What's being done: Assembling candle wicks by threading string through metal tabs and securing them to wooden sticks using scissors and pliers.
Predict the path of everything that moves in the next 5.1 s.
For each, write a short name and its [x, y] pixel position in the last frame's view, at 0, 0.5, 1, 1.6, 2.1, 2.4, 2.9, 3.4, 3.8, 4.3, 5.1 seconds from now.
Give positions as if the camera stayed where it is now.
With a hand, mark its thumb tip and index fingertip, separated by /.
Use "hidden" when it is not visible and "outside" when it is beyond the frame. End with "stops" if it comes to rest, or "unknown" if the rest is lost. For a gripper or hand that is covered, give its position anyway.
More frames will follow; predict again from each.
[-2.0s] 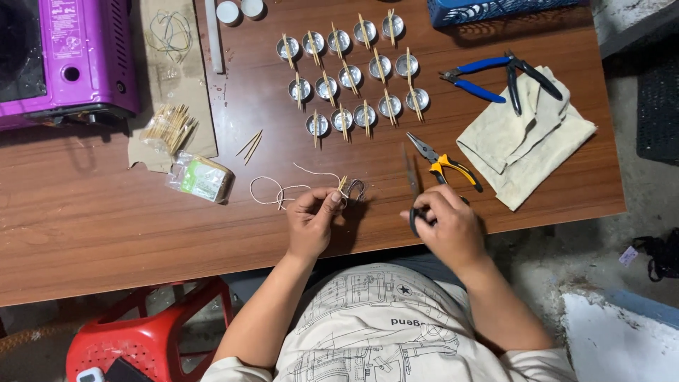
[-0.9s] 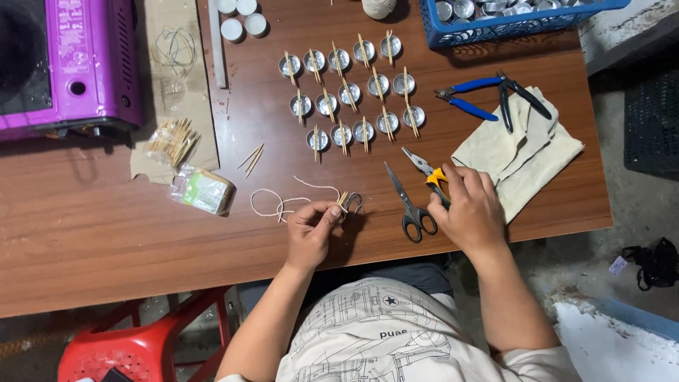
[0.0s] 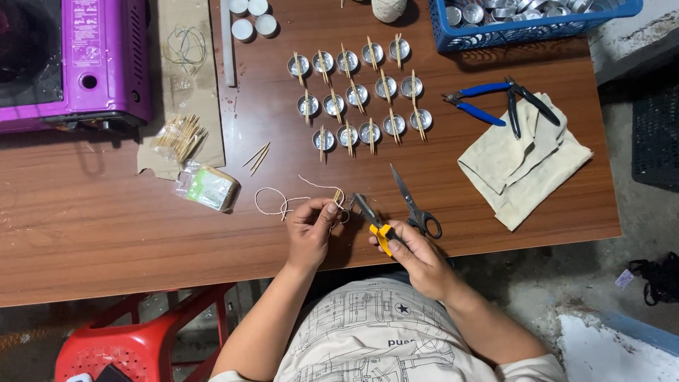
yellow and black needle-nose pliers: [381, 230] [376, 230] [378, 231] [383, 242] [387, 246] [386, 249] [384, 252] [384, 241] [383, 236] [380, 248] [372, 243]
tied wooden toothpicks: [337, 199] [342, 201] [345, 203] [351, 217] [356, 224] [355, 230] [354, 238] [350, 225] [359, 229] [355, 229] [340, 220]
left hand: [336, 203]/[338, 202] [340, 204]/[340, 202] [342, 206]/[343, 205] [349, 218]/[348, 215] [346, 220]/[343, 212] [343, 224]/[338, 217] [344, 235]/[337, 229] [352, 248]/[356, 245] [357, 247]/[353, 230] [366, 243]/[360, 233] [320, 221]/[326, 215]
right hand: [387, 238]/[380, 250] [383, 238]/[378, 254] [388, 235]/[381, 241] [387, 251]/[368, 233] [390, 254]/[376, 235] [386, 259]/[375, 236] [381, 264]/[373, 237] [381, 251]/[377, 222] [377, 246]/[377, 216] [375, 257]/[371, 230] [373, 256]/[364, 231]

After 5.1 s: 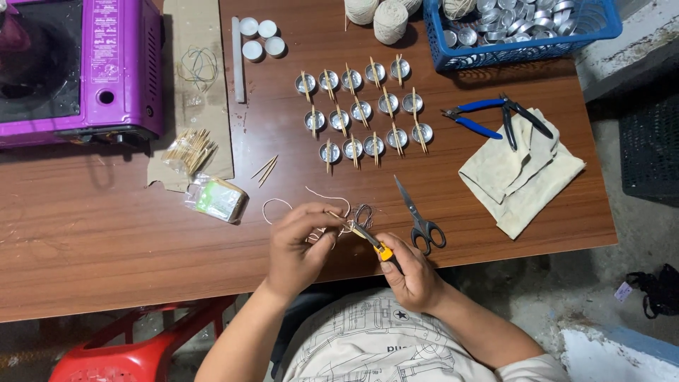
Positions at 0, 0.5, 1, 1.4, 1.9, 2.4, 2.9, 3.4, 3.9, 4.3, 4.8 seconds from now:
tied wooden toothpicks: [352, 228] [351, 228] [352, 223] [360, 233] [362, 231] [361, 231] [348, 230] [340, 224] [346, 228] [345, 226] [344, 217]
left hand: [334, 229]/[341, 223] [346, 237]/[345, 229] [337, 230]/[344, 222] [359, 251]/[361, 241] [368, 243]/[355, 234] [370, 242]/[348, 243] [339, 231]/[338, 228] [333, 227]/[332, 207] [344, 227]/[337, 216] [338, 222]/[329, 212] [342, 213]/[332, 202]
right hand: [385, 264]/[375, 240] [384, 264]/[377, 239] [383, 258]/[377, 233] [387, 252]/[387, 227] [382, 254]/[378, 230] [386, 261]/[375, 237] [387, 267]/[365, 250] [383, 265]/[372, 244] [381, 260]/[369, 240] [378, 254]/[367, 234] [379, 256]/[372, 231]

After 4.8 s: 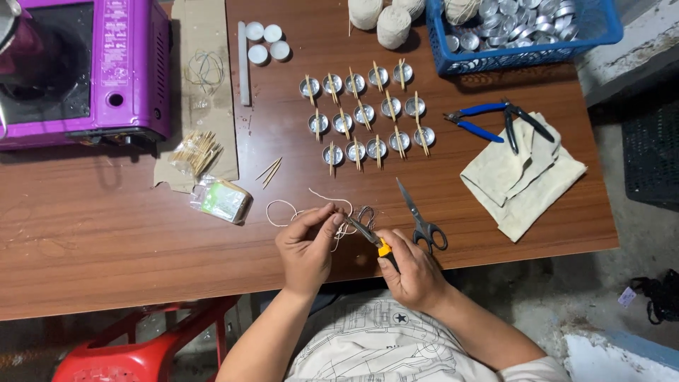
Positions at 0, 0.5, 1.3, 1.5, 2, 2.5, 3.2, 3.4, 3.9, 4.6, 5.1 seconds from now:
yellow and black needle-nose pliers: [383, 247] [390, 237] [411, 227] [427, 217] [439, 198] stops
tied wooden toothpicks: [346, 220] [359, 212] [371, 200] [365, 198] [357, 201] [362, 207] stops
left hand: [344, 217]/[334, 205] [344, 202]/[338, 191] [357, 186]/[353, 178] [349, 182]/[344, 174] [340, 190]/[328, 172] [352, 206]/[344, 200] [355, 207]/[348, 197] [359, 210]/[350, 196] [360, 210]/[353, 198] [361, 207]/[347, 187] [356, 207]/[354, 200]
right hand: [380, 259]/[374, 234] [388, 256]/[384, 217] [407, 240]/[419, 237] [423, 226]/[435, 232] [431, 209]/[445, 205] [372, 220]/[374, 207] [372, 208]/[374, 209] stops

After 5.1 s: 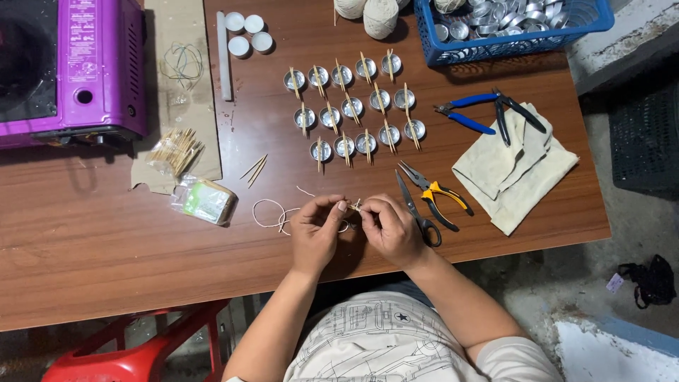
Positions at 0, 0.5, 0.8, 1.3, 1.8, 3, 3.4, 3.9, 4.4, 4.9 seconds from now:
yellow and black needle-nose pliers: [431, 190] [431, 190] [431, 190] [431, 190] [431, 190] [431, 190] [431, 190] [431, 190] [430, 194] [426, 215]
tied wooden toothpicks: [353, 207] [345, 221] [355, 214] [366, 218] [359, 214] [366, 225] [367, 229] [347, 216] stops
left hand: [345, 205]/[343, 197] [339, 224]/[340, 232] [350, 226]/[354, 227] [357, 225]/[361, 222] [350, 222]/[352, 219] [354, 225]/[358, 224] [357, 229]/[361, 226] [345, 222]/[344, 215] stops
right hand: [361, 209]/[361, 210] [348, 225]/[351, 220] [359, 220]/[365, 218] [368, 219]/[366, 227] [376, 217]/[368, 208] [369, 227]/[368, 230] [371, 227]/[371, 232] [418, 218]/[427, 184] [433, 219]/[433, 182] [433, 220]/[431, 211]

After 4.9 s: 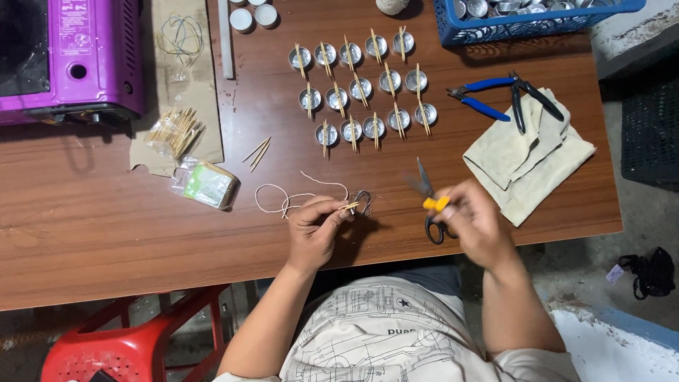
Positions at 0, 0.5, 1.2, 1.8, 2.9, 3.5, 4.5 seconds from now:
yellow and black needle-nose pliers: [436, 204] [401, 237] [398, 231] [398, 232] [398, 231] [399, 231] [393, 238]
right hand: [444, 209]/[442, 199] [411, 235]/[418, 247] [406, 232]/[413, 247] [408, 235]/[415, 248] [407, 234]/[415, 247] [408, 234]/[413, 247] [404, 233]/[406, 246]

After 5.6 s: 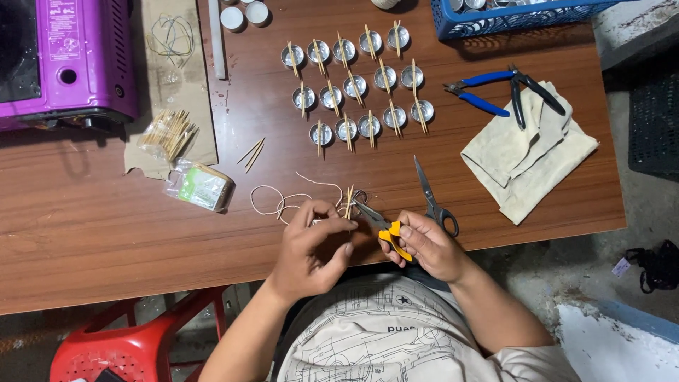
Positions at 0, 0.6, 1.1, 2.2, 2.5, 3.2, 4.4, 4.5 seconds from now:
yellow and black needle-nose pliers: [389, 231] [384, 236] [381, 242] [382, 230] [380, 228] stops
tied wooden toothpicks: [349, 203] [343, 208] [338, 217] [349, 214] [347, 209] [345, 219] stops
left hand: [352, 246]/[355, 228] [342, 218]/[353, 211] [334, 220]/[342, 212] [354, 236]/[359, 230] [348, 230]/[340, 215] [352, 240]/[358, 224] [341, 226]/[352, 224] [342, 226]/[352, 225]
right hand: [401, 226]/[397, 240] [394, 234]/[391, 251] [392, 237]/[391, 253] [389, 229]/[388, 247] [388, 229]/[388, 245] [384, 237]/[385, 250] [382, 233]/[383, 241] [381, 233]/[384, 241]

